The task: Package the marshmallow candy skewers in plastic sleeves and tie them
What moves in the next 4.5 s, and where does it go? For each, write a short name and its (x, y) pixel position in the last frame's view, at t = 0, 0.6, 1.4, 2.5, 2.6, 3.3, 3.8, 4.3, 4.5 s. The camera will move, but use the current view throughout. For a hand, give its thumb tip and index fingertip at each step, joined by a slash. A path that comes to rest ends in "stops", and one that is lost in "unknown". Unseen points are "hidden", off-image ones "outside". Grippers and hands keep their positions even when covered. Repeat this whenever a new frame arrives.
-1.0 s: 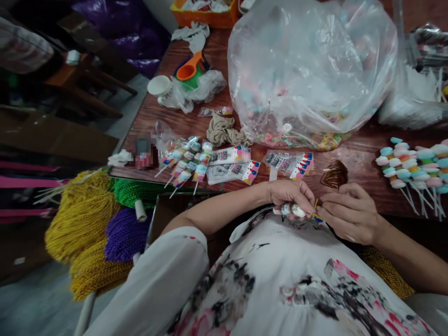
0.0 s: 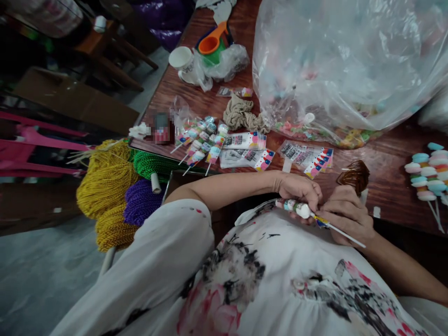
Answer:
marshmallow skewer in printed sleeve: (305, 212) (305, 208) (321, 171) hidden hidden hidden hidden hidden hidden
stack of printed plastic sleeves: (305, 158) (305, 158) (305, 158) (308, 159) (310, 158) (310, 153) stops
left hand: (316, 216)/(313, 216) (308, 210)/(295, 206) (331, 164)/(343, 161) (293, 170)/(297, 166) (302, 167)/(306, 165) (298, 158)/(301, 160) (310, 158)/(308, 158) (311, 163)/(316, 158) (310, 160)/(315, 155)
right hand: (325, 221)/(315, 217) (323, 219)/(320, 221) (327, 176)/(322, 174) (313, 199)/(306, 196) (330, 202)/(323, 197) (333, 186)/(328, 181) (329, 170)/(330, 156) (341, 175)/(340, 167) (338, 174)/(336, 166)

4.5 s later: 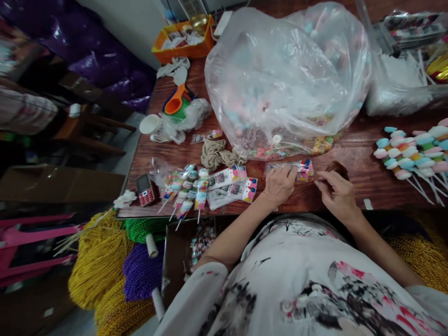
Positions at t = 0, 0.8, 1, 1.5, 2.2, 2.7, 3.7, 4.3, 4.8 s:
pastel marshmallow skewer: hidden hidden hidden hidden hidden hidden hidden (435, 137) (434, 146)
stack of printed plastic sleeves: (294, 169) (292, 172) (294, 178) (295, 180) (289, 174) (304, 179) (305, 186) stops
left hand: (292, 176)/(295, 170) (285, 177)/(288, 175) (285, 177)/(286, 179) (287, 178)/(286, 179) (283, 176)/(284, 175) (287, 176)/(285, 175) stops
right hand: (319, 183)/(314, 176) (307, 171)/(300, 172) (310, 171)/(303, 166) (307, 182)/(299, 179) (304, 182)/(298, 176) (333, 174)/(326, 156) (441, 166)/(438, 170) (423, 144)/(428, 128) (429, 145)/(422, 153)

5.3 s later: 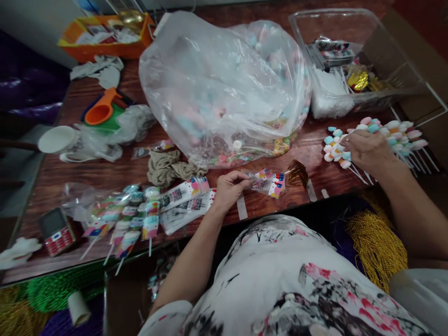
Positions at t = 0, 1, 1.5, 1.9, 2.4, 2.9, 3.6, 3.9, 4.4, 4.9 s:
pastel marshmallow skewer: hidden hidden (290, 176) (281, 178) (272, 179) (267, 181) (269, 184) (265, 167) (246, 168) (241, 170)
clear printed plastic sleeve: (258, 176) (254, 180) (254, 181) (253, 181) (255, 183) (254, 184) (229, 170) (214, 162) (179, 142) (183, 155)
left hand: (253, 181)/(250, 181) (254, 184)/(252, 183) (255, 187)/(254, 184) (259, 190)/(258, 188) (270, 195)/(267, 184) (274, 196)/(263, 187) (261, 185)/(263, 183) (260, 179)/(259, 164) (210, 136)/(227, 132) (192, 139)/(216, 156)

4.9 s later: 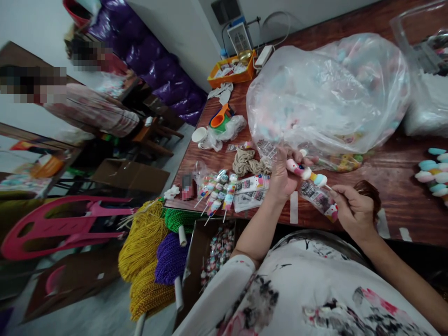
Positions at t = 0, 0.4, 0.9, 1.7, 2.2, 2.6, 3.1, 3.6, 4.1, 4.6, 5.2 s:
pastel marshmallow skewer: (309, 175) (305, 181) (308, 180) (307, 181) (305, 184) (308, 184) stops
clear printed plastic sleeve: (270, 153) (277, 149) (275, 155) (274, 156) (272, 161) (278, 157) (279, 157) (283, 161) stops
left hand: (279, 142)/(292, 158) (277, 148)/(296, 161) (285, 150)/(296, 162) (283, 151)/(291, 161) (279, 151)/(293, 163) (285, 155)/(297, 168) (285, 155)/(297, 167) (284, 158)/(300, 168) (283, 157)/(296, 156) (289, 156)/(299, 165) (291, 155)/(299, 166)
right hand: (332, 195)/(328, 194) (324, 196)/(326, 208) (331, 202)/(326, 198) (331, 201)/(326, 201) (332, 207)/(321, 201) (330, 203)/(324, 201) (327, 201)/(325, 203) (322, 199)/(321, 205) (327, 200)/(322, 199) (323, 196)/(322, 203) (335, 201)/(327, 196)

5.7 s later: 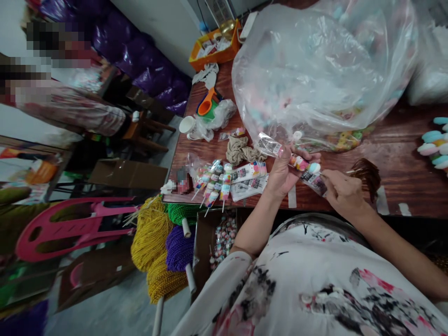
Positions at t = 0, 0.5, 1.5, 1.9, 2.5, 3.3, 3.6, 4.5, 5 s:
pastel marshmallow skewer: (303, 165) (296, 160) (298, 163) (297, 164) (298, 161) (292, 168) (287, 171) (286, 168) (283, 161)
clear printed plastic sleeve: (273, 147) (273, 147) (277, 148) (277, 151) (274, 150) (269, 154) (265, 155) (271, 155) (274, 157)
left hand: (287, 143)/(297, 152) (293, 143)/(299, 151) (274, 142)/(291, 147) (277, 138)/(289, 141) (278, 143)/(294, 149) (271, 143)/(286, 158) (260, 144)/(280, 156) (276, 144)/(284, 160) (275, 145)/(285, 154)
right hand: (326, 180)/(319, 179) (318, 178)/(311, 178) (314, 175)/(314, 183) (317, 175)/(312, 176) (317, 176)/(311, 175) (305, 180)/(307, 190) (302, 185)/(307, 196) (307, 185)/(302, 187) (314, 180)/(309, 180)

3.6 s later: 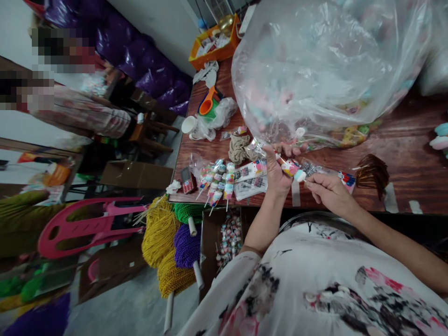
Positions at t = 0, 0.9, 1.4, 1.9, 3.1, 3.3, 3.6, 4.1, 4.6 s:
pastel marshmallow skewer: (290, 169) (289, 167) (286, 160) (282, 155) (299, 148) (300, 145) (299, 145) (297, 146) (292, 152)
clear printed plastic sleeve: (267, 153) (273, 153) (276, 155) (279, 151) (296, 145) (298, 142) (297, 143) (295, 144) (291, 151)
left hand: (262, 142)/(283, 154) (278, 142)/(286, 159) (277, 143)/(287, 152) (285, 146)/(298, 165) (306, 164)/(302, 161) (311, 167)/(304, 165) (305, 164)/(302, 165) (301, 166)/(299, 165) (298, 173)/(299, 176)
right hand: (306, 184)/(311, 195) (311, 183)/(306, 186) (318, 179)/(313, 179) (309, 179)/(313, 189) (325, 172)/(326, 181) (326, 175)/(324, 182) (324, 176)/(322, 182) (321, 177)/(319, 182) (317, 179)/(316, 187)

